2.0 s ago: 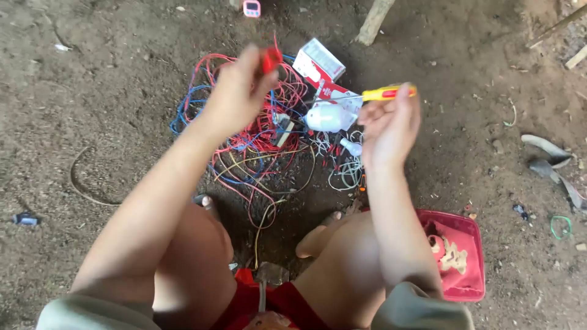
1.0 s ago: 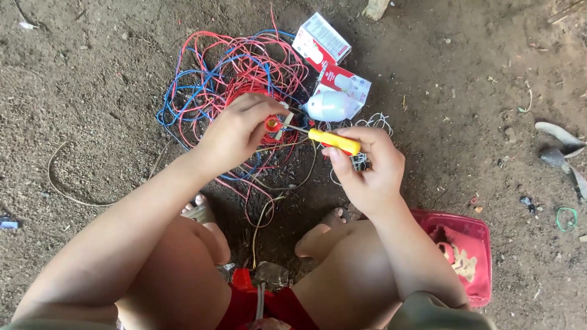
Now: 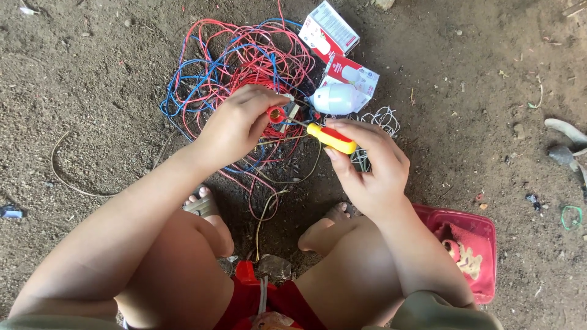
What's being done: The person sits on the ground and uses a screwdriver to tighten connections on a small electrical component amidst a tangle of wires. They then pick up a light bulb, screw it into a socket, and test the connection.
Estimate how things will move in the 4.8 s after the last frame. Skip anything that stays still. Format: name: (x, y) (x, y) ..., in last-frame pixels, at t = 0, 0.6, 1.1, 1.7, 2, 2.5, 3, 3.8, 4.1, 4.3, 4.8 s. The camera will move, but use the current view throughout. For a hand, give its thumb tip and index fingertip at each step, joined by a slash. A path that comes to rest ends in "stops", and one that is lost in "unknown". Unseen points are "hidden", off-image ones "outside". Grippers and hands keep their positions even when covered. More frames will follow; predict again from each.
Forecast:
yellow and red screwdriver: (316, 131) (314, 132) (314, 134) (313, 135) (314, 136) (310, 139) (322, 129) (326, 122) stops
left hand: (267, 111)/(285, 100) (266, 113)/(284, 102) (267, 114)/(283, 103) (266, 116)/(284, 106) (267, 118)/(285, 107) (270, 119)/(284, 109) (275, 124)/(275, 109) (277, 125)/(277, 109) (277, 124)/(278, 108) (277, 127)/(279, 111) (274, 128)/(276, 112)
right hand: (332, 148)/(338, 127) (330, 148)/(334, 130) (331, 150)/(333, 133) (329, 150)/(331, 134) (330, 150)/(333, 133) (322, 155)/(326, 135) (337, 135)/(335, 128) (337, 130)/(342, 118) (335, 117)/(337, 129) (336, 119)/(341, 107) (338, 126)/(344, 114)

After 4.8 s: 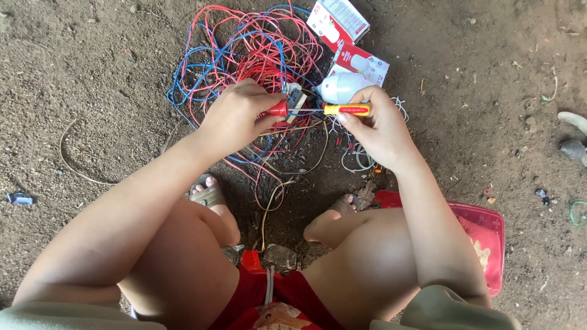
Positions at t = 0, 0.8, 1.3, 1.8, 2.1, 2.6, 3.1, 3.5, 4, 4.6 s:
yellow and red screwdriver: (331, 110) (330, 116) (330, 119) (321, 124) (320, 123) (324, 124) (323, 124) (318, 126) (322, 122) (317, 124)
right hand: (346, 115)/(353, 103) (339, 126)/(341, 111) (342, 107)/(342, 131) (330, 136)/(333, 122) (333, 124)/(333, 132) (331, 139)/(332, 121) (337, 115)/(337, 137) (328, 140)/(331, 122) (331, 111)/(330, 131) (323, 132)/(327, 122)

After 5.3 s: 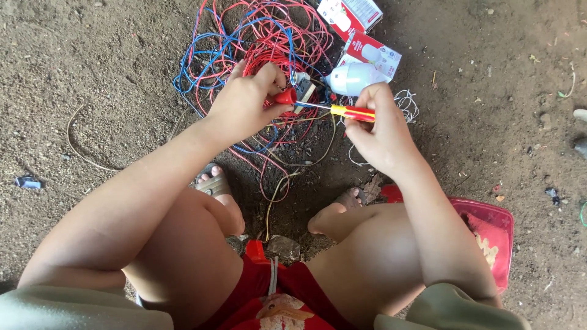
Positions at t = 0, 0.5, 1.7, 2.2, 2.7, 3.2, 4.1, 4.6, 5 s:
left hand: (284, 112)/(277, 84) (283, 105)/(278, 89) (289, 110)/(287, 96) (283, 107)/(284, 94) (280, 105)/(283, 90) (281, 108)/(282, 93) (283, 111)/(285, 97) stops
right hand: (351, 125)/(360, 107) (352, 110)/(351, 117) (355, 108)/(363, 93) (352, 116)/(351, 113) (351, 120)/(357, 101) (350, 119)/(351, 108) (349, 139)/(355, 107) (356, 115)/(357, 114) (356, 110)/(357, 107)

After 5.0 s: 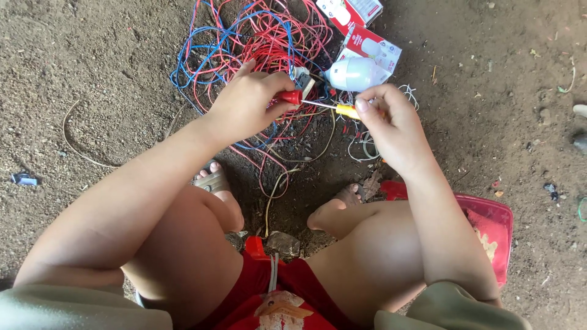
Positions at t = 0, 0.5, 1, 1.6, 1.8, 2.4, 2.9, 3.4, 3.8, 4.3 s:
small red bulb socket: (292, 96) (291, 97) (291, 98) (291, 99) (291, 98) (296, 115) (298, 115) (295, 117) (293, 116) (293, 113)
left hand: (286, 107)/(289, 92) (287, 107)/(287, 93) (286, 107)/(288, 93) (287, 108)/(288, 93) (286, 108)/(289, 93) (293, 120)/(308, 109) (293, 117)/(308, 108) (292, 120)/(306, 112) (289, 120)/(303, 109) (286, 120)/(297, 92)
right hand: (360, 106)/(360, 103) (361, 110)/(358, 102) (359, 108)/(364, 101) (358, 116)/(356, 105) (359, 109)/(358, 123) (372, 97)/(363, 127) (356, 119)/(357, 108) (358, 105)/(358, 118) (353, 119)/(355, 106) (358, 105)/(359, 128)

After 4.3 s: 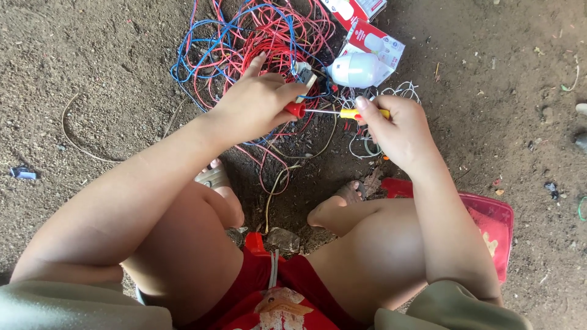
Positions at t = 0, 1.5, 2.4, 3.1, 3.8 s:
left hand: (288, 116)/(300, 88) (289, 113)/(292, 102) (295, 114)/(294, 98) (291, 114)/(293, 101) (291, 113)/(292, 105)
right hand: (362, 102)/(362, 125) (364, 104)/(373, 127) (361, 131)/(351, 120) (362, 118)/(360, 112) (369, 102)/(373, 79)

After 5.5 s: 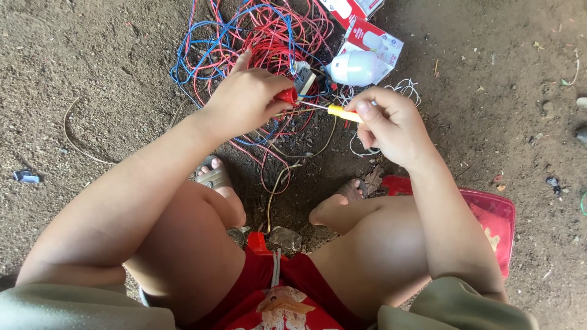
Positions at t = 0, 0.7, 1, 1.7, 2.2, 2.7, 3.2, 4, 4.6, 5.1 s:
small red bulb socket: (287, 96) (288, 100) (289, 100) (289, 101) (288, 100) (290, 102) (289, 105) (291, 109) (289, 105) (288, 102)
left hand: (283, 107)/(287, 90) (282, 110)/(283, 102) (283, 108)/(283, 102) (284, 110)/(289, 94) (283, 109)/(287, 94) (284, 112)/(287, 100) (285, 113)/(284, 105) (286, 117)/(287, 108) (283, 112)/(285, 103) (282, 111)/(288, 98)
right hand: (359, 104)/(351, 113) (361, 114)/(350, 97) (359, 104)/(357, 118) (357, 106)/(355, 94) (352, 113)/(337, 117) (344, 128)/(334, 103) (347, 119)/(346, 110) (350, 112)/(348, 114) (347, 117)/(344, 105) (359, 99)/(353, 90)

